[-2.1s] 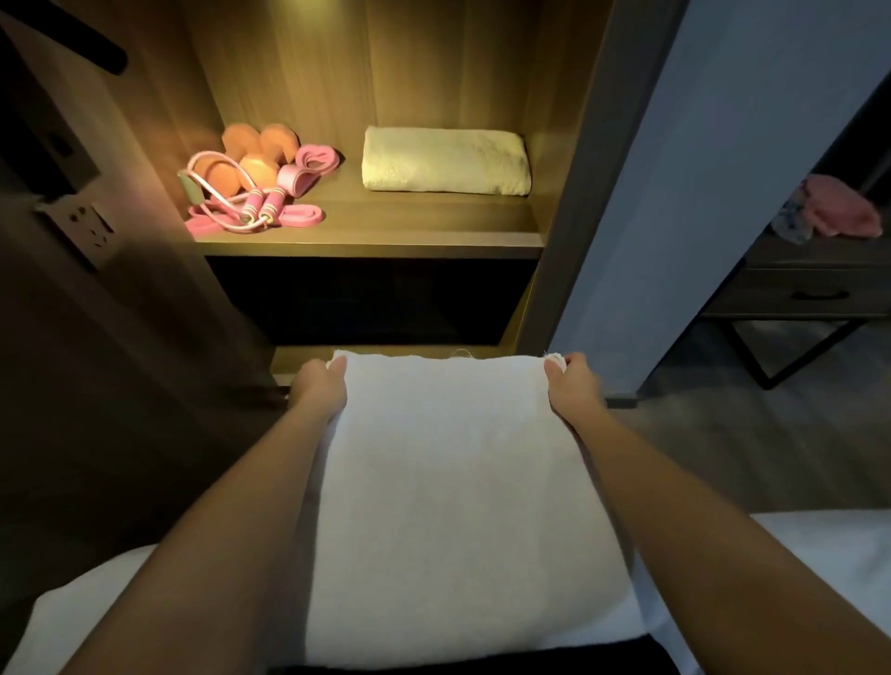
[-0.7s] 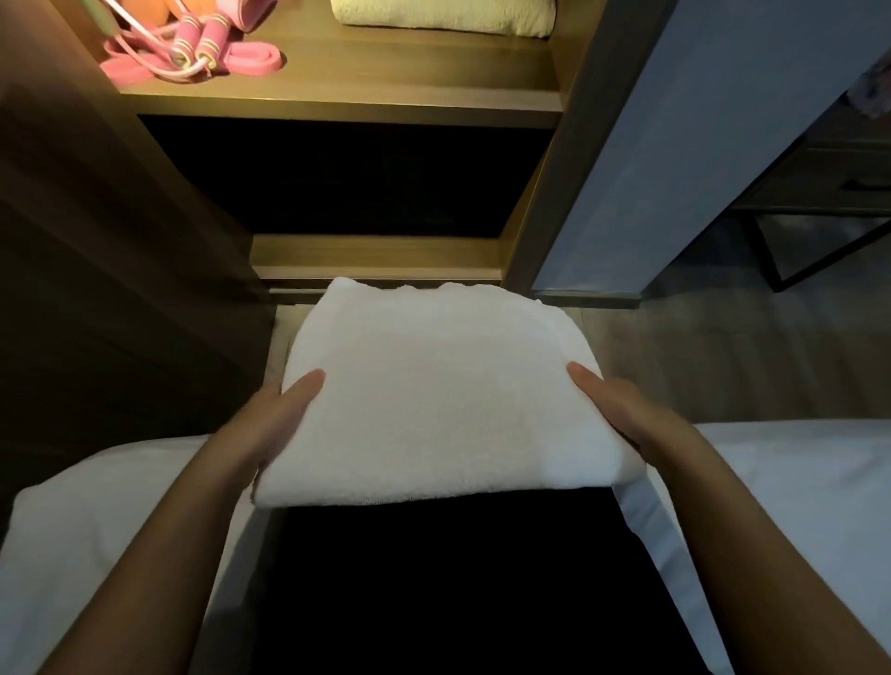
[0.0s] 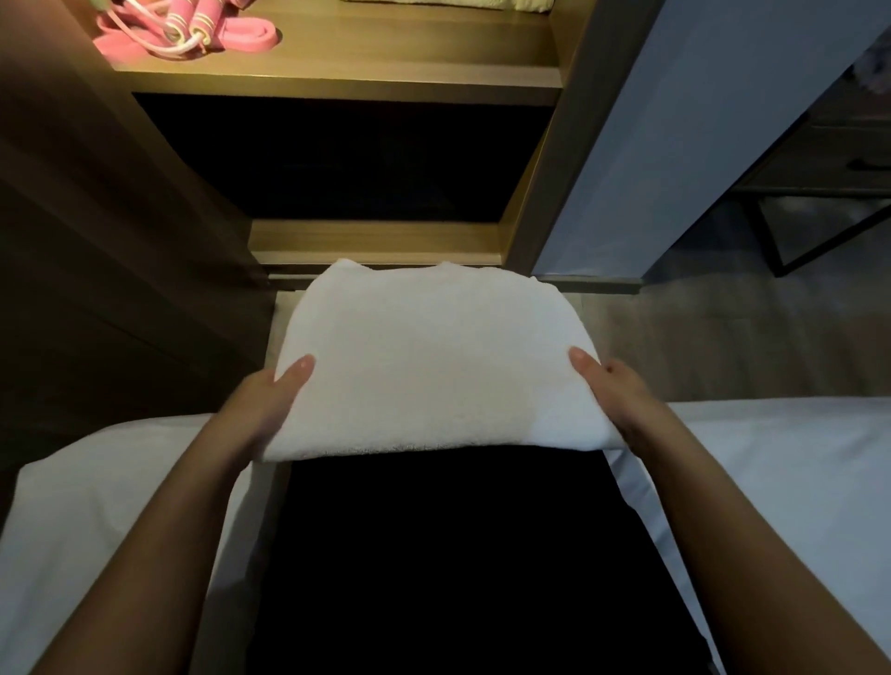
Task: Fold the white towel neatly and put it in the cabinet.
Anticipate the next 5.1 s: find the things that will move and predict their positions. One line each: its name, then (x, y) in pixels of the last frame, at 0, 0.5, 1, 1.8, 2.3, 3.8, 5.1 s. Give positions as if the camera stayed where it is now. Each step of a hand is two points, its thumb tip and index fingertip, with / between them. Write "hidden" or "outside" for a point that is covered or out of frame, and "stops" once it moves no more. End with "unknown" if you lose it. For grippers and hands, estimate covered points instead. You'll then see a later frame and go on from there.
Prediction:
white towel: (440, 362) (444, 355) (441, 352) (454, 356) (452, 352) (441, 357) (445, 400)
left hand: (310, 353)/(305, 376) (435, 362)/(431, 334) (417, 365)/(417, 338) (427, 367)/(423, 342) (425, 367)/(420, 341) (516, 392)/(507, 334) (323, 332)/(321, 369)
right hand: (574, 343)/(577, 364) (598, 368)/(595, 387) (595, 396)/(574, 376) (614, 440)/(581, 414) (623, 411)/(590, 398) (599, 382)/(609, 364) (548, 327)/(553, 358)

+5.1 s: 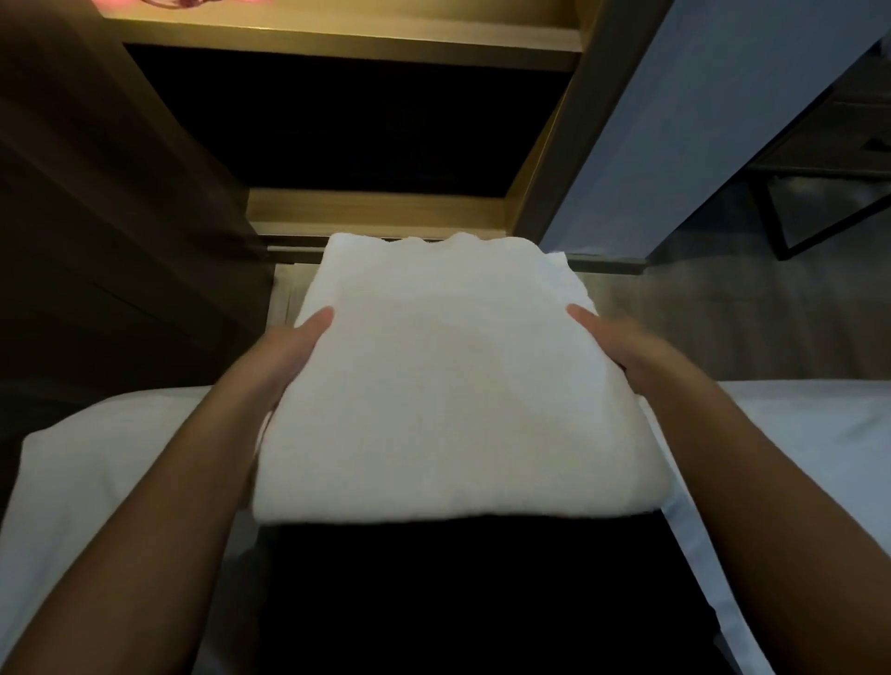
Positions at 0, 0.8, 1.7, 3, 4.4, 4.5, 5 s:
white towel: (457, 376) (458, 395) (458, 394) (463, 393) (458, 419) (458, 418) (472, 458)
left hand: (334, 304)/(330, 342) (352, 259)/(305, 256) (375, 316)/(340, 264) (377, 281)/(350, 264) (321, 560)/(355, 464) (316, 559)/(341, 460) (243, 488)/(280, 438)
right hand: (564, 304)/(566, 336) (550, 259)/(577, 252) (520, 313)/(549, 267) (519, 280)/(541, 265) (614, 547)/(570, 455) (610, 536)/(572, 455) (701, 434)/(668, 412)

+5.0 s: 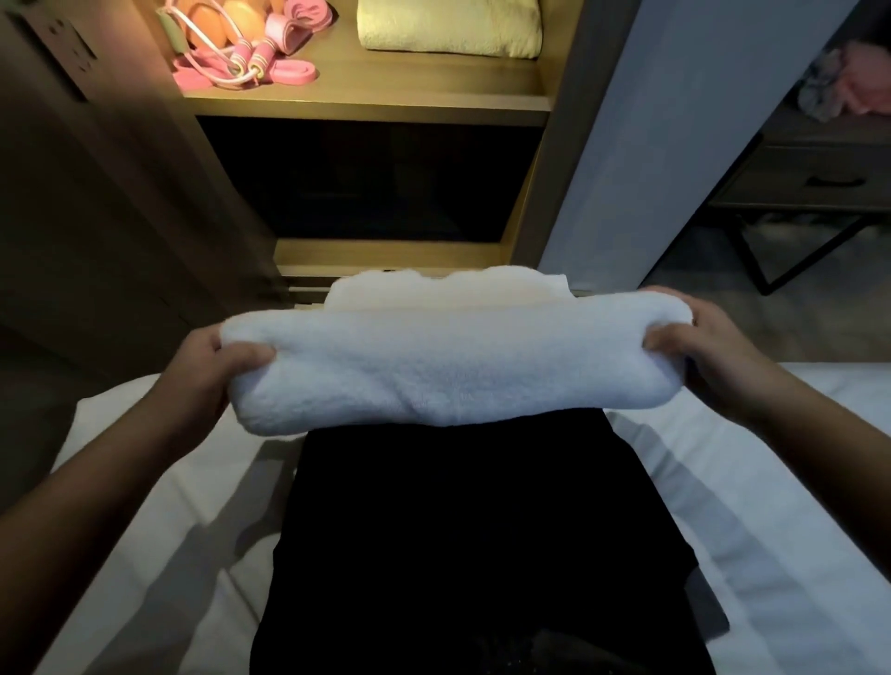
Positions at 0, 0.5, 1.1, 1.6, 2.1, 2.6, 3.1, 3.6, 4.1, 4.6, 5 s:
white towel: (454, 353) (448, 295) (448, 324) (445, 269) (444, 273) (445, 283) (445, 285) (440, 278) (436, 299) (439, 295) (451, 302)
left hand: (275, 361)/(303, 340) (319, 224)/(337, 251) (318, 305)/(324, 320) (319, 242)/(302, 250) (435, 330)/(431, 262) (415, 333)/(417, 282) (349, 347)/(374, 283) (373, 259)/(356, 281) (411, 267)/(389, 249) (351, 259)/(338, 315) (346, 288)/(342, 333)
right hand: (642, 341)/(610, 317) (574, 244)/(566, 264) (570, 288)/(569, 310) (566, 243)/(565, 258) (482, 305)/(479, 261) (492, 328)/(482, 284) (526, 329)/(520, 279) (525, 265)/(539, 292) (490, 267)/(522, 255) (523, 250)/(529, 296) (545, 270)/(567, 245)

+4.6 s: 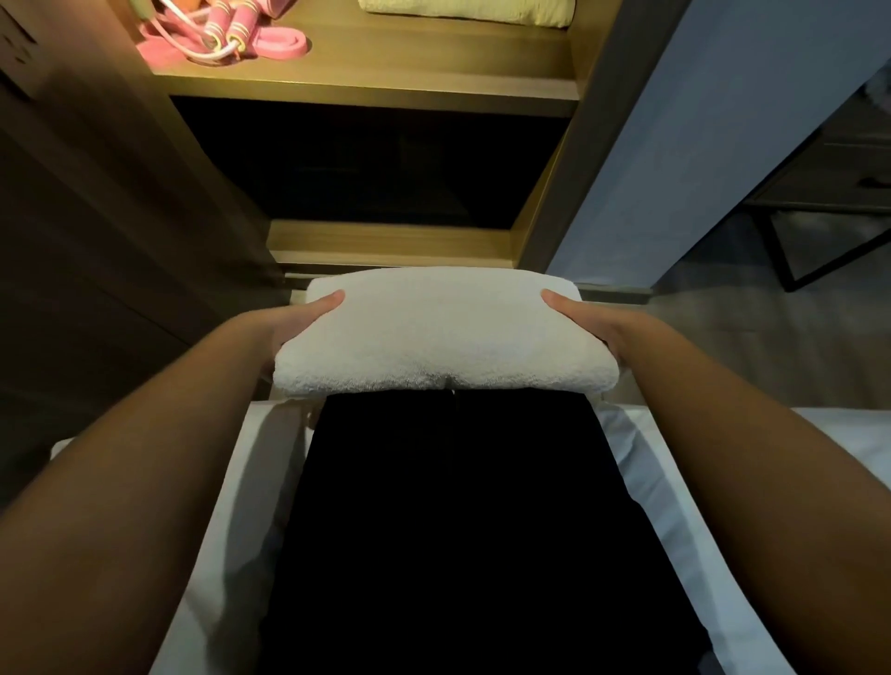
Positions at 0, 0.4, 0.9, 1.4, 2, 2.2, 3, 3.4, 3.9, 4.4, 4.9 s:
white towel: (445, 330) (459, 352) (456, 356) (456, 361) (454, 356) (452, 352) (449, 365) (446, 366) (444, 362) (442, 352) (444, 346)
left hand: (347, 293)/(333, 349) (341, 329)/(337, 376) (329, 300)/(320, 307) (462, 339)/(459, 302) (350, 312)/(360, 357) (327, 310)/(308, 335) (442, 328)/(428, 291) (415, 323)/(398, 292) (435, 437)/(439, 342) (403, 421)/(414, 349) (405, 407)/(420, 333)
right hand: (542, 283)/(544, 327) (569, 328)/(594, 292) (577, 331)/(582, 355) (475, 333)/(481, 294) (564, 319)/(577, 348) (575, 306)/(589, 326) (466, 327)/(475, 284) (486, 329)/(499, 295) (453, 429)/(455, 335) (474, 398)/(453, 347) (469, 406)/(460, 349)

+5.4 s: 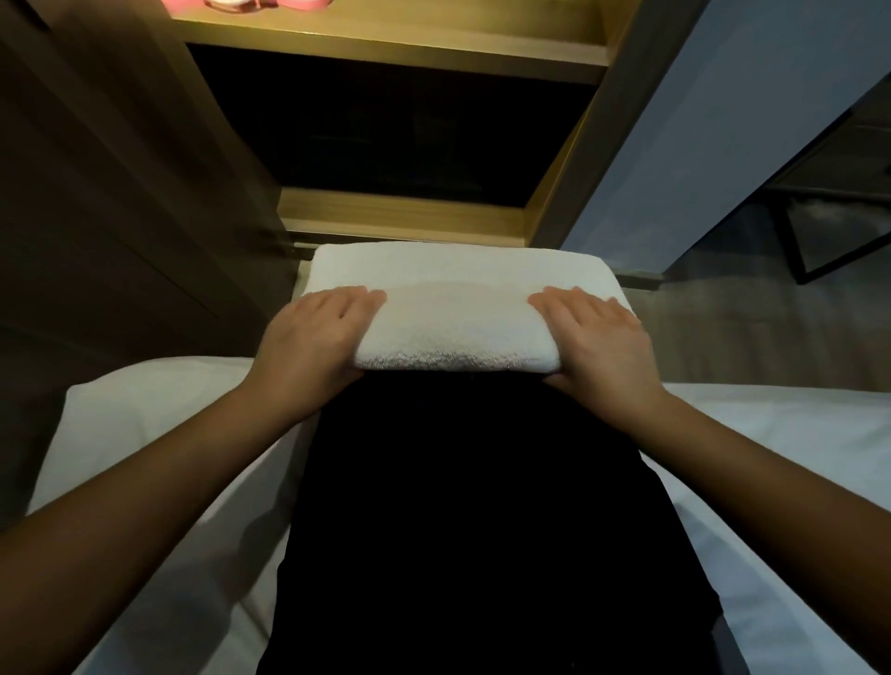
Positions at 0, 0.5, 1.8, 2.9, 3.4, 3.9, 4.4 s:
left hand: (383, 360)/(378, 301) (360, 356)/(371, 288) (436, 366)/(432, 303) (352, 364)/(367, 301) (443, 363)/(450, 289) (330, 361)/(314, 291) (323, 259)/(337, 308)
right hand: (537, 378)/(537, 311) (572, 367)/(577, 305) (552, 355)/(547, 303) (574, 385)/(576, 309) (490, 368)/(487, 293) (569, 378)/(578, 311) (594, 292)/(594, 338)

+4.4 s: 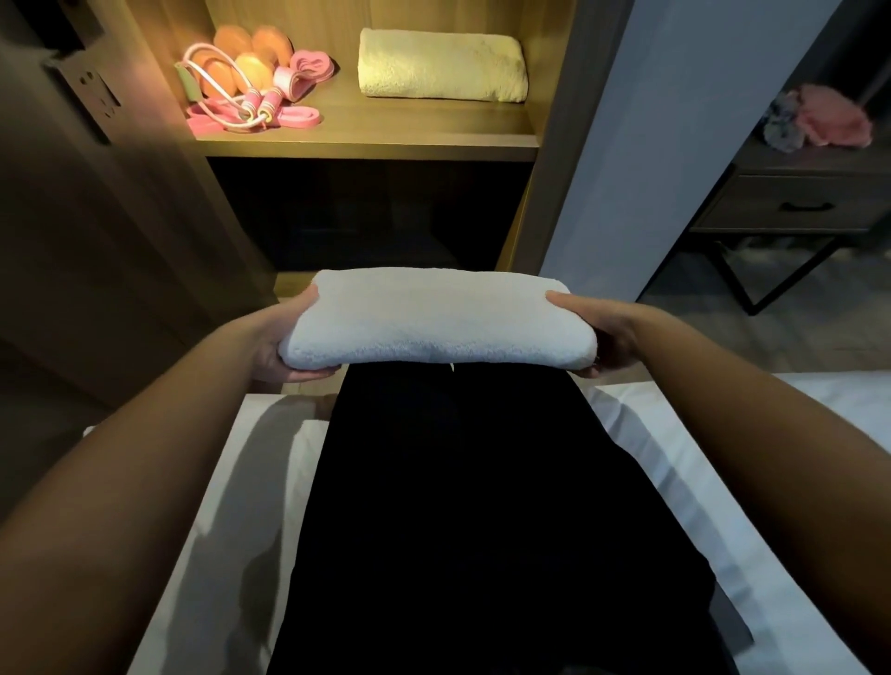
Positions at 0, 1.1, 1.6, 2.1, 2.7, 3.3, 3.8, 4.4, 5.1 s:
left hand: (322, 288)/(334, 333) (329, 309)/(305, 333) (320, 304)/(299, 293) (439, 313)/(424, 286) (478, 318)/(470, 280) (491, 341)/(488, 284) (487, 350)/(492, 284) (419, 366)/(427, 306) (371, 348)/(368, 305)
right hand: (548, 295)/(557, 338) (538, 280)/(566, 255) (540, 290)/(567, 276) (474, 307)/(479, 282) (542, 294)/(556, 285) (562, 285)/(542, 306) (529, 290)/(524, 304) (495, 298)/(493, 313) (469, 306)/(467, 314)

